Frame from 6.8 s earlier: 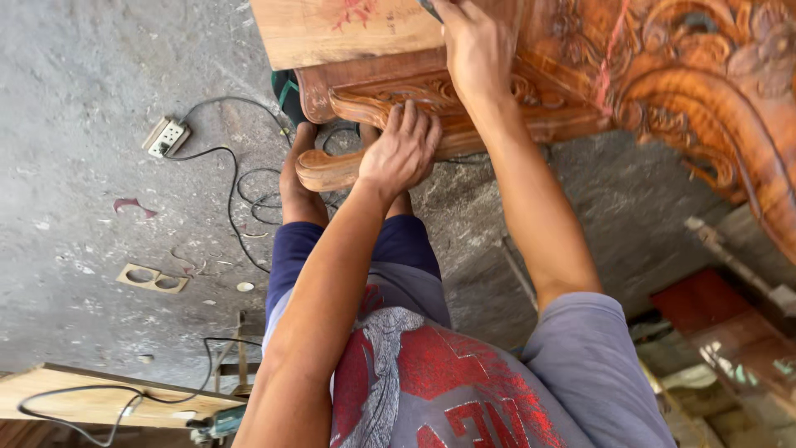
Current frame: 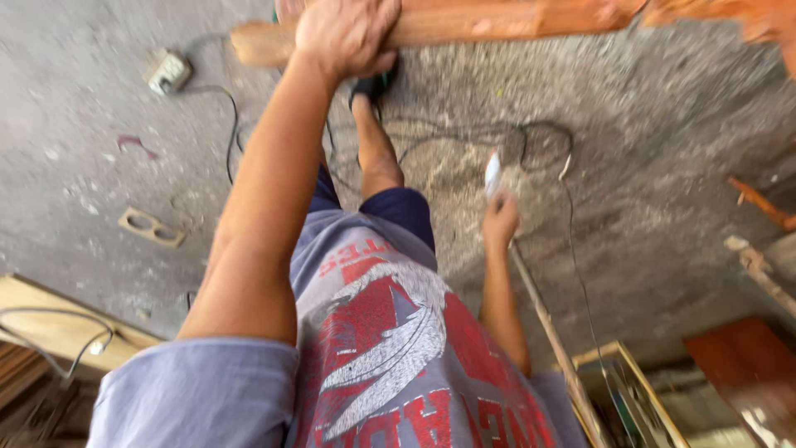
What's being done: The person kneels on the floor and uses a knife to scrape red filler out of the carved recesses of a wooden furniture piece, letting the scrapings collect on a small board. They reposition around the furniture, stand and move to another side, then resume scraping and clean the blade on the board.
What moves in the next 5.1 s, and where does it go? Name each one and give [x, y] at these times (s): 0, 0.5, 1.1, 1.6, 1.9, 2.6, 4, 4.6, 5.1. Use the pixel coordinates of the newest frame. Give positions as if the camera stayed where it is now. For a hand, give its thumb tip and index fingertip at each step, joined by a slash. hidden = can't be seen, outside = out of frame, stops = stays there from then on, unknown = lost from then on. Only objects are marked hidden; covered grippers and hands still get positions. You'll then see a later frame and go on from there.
knife with dark handle: [494, 180] [492, 275] [518, 223] [343, 143] [283, 124] outside [120, 254] [127, 257] [122, 260]
right hand: [496, 187]/[502, 183] [485, 263]/[480, 269] [504, 221]/[502, 223] [338, 156]/[352, 145] [271, 136]/[279, 128] outside [113, 233]/[103, 236] [108, 238]/[106, 243] [107, 240]/[123, 250]

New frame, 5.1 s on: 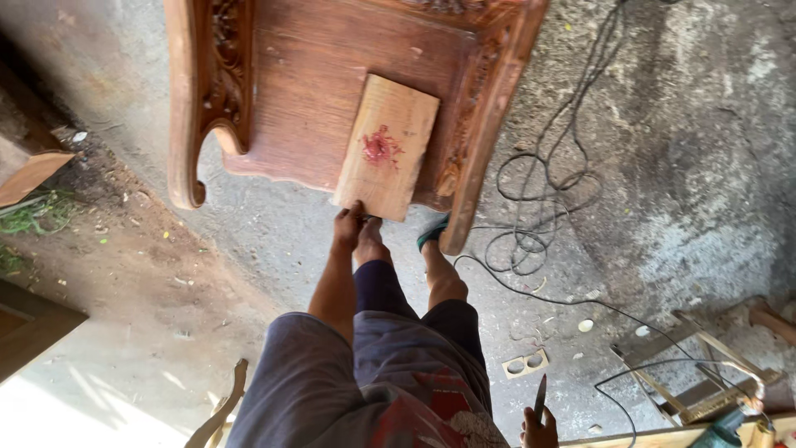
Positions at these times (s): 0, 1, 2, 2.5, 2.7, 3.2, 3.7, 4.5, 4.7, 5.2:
small wooden board with red filler: [387, 147] [318, 206] [379, 230] [387, 281] [403, 286] [487, 247] [493, 222] [700, 138] outside outside
knife with dark handle: [540, 401] [701, 315] outside outside outside outside outside outside outside outside
left hand: [363, 179]/[367, 189] [330, 288]/[311, 279] [384, 265]/[377, 266] [410, 319]/[403, 321] [432, 323]/[426, 326] [557, 283]/[536, 294] [583, 245]/[561, 256] outside outside outside
right hand: [522, 395]/[534, 395] [685, 306]/[682, 316] outside outside outside outside outside outside outside outside

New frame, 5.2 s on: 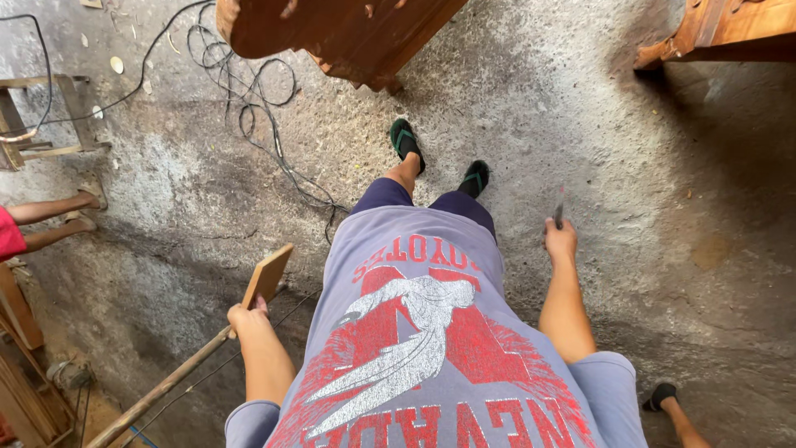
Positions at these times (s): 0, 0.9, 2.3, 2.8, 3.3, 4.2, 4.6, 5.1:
small wooden board with red filler: [264, 281] [261, 190] [227, 252] [210, 245] [200, 164] [223, 155] [227, 116] [286, 71]
knife with dark handle: [558, 213] [552, 255] [410, 186] [307, 65] outside outside outside [307, 63]
left hand: [233, 299]/[245, 292] [228, 221]/[232, 216] [219, 282]/[222, 278] [200, 270]/[207, 270] [190, 190]/[196, 191] [214, 175]/[217, 178] [223, 146]/[224, 155] [273, 87]/[274, 78]
right hand: [546, 209]/[546, 217] [539, 246]/[537, 258] [400, 195]/[415, 194] [307, 81]/[314, 71] outside outside outside [298, 58]/[303, 55]

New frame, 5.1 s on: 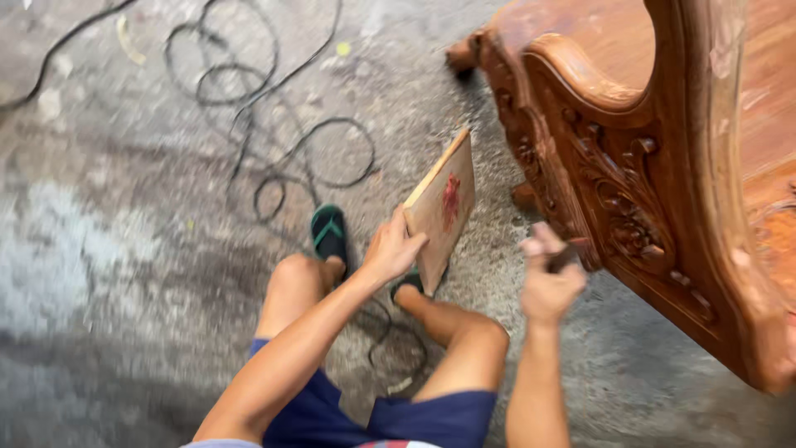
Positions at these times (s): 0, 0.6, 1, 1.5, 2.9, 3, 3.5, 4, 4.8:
small wooden board with red filler: [444, 208] [454, 191] [444, 175] [454, 168] [448, 168] [450, 165] [447, 154] stops
knife with dark handle: [563, 256] [510, 226] [489, 213] [475, 219] [500, 199] [510, 199] [524, 100] [535, 94] [541, 96]
left hand: [422, 235]/[407, 205] [440, 178]/[441, 163] [441, 146]/[436, 140] [427, 117]/[434, 125] [468, 144]/[458, 139] [469, 139]/[459, 136] [461, 124]/[449, 123] [467, 129]/[455, 126] [469, 128]/[457, 126]
right hand: [537, 238]/[539, 228] [497, 233]/[512, 222] [480, 226]/[498, 214] [475, 236]/[483, 224] [499, 228]/[503, 215] [509, 227]/[513, 215] [529, 138]/[528, 120] [534, 128]/[536, 113] [543, 132]/[544, 113]

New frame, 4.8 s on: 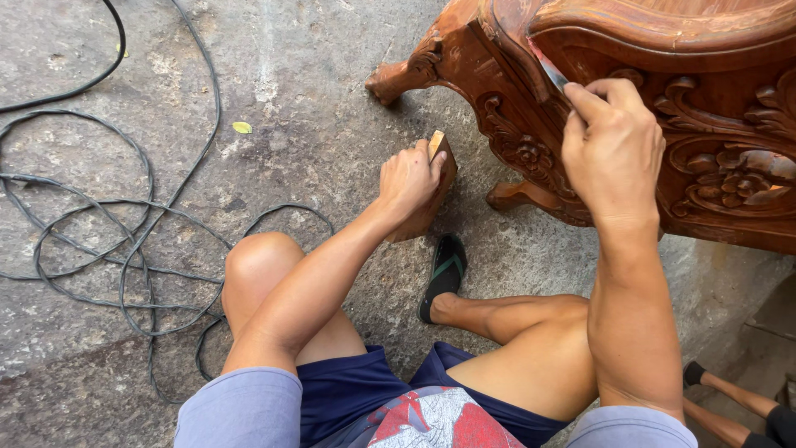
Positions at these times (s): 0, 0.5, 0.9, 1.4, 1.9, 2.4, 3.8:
knife with dark handle: [557, 77] [547, 85] [565, 100] [564, 77] [580, 122] [574, 90] [605, 128]
right hand: [577, 116]/[569, 95] [546, 127]/[549, 97] [572, 145]/[573, 118] [578, 113]/[577, 84] [595, 153]/[594, 124] [597, 118]/[591, 100] [610, 152]/[610, 132]

